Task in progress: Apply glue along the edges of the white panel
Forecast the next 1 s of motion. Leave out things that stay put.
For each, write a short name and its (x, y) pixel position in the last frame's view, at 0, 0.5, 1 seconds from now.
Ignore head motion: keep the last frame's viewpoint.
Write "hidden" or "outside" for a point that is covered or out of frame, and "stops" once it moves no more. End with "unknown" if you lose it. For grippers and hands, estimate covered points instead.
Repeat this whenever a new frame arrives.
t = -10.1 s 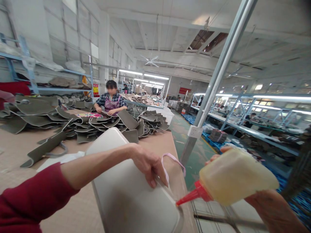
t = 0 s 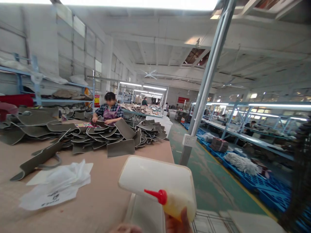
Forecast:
white rounded panel: (156, 181) (145, 190) (131, 188)
glue bottle with red nozzle: (175, 203) (196, 205) (223, 206)

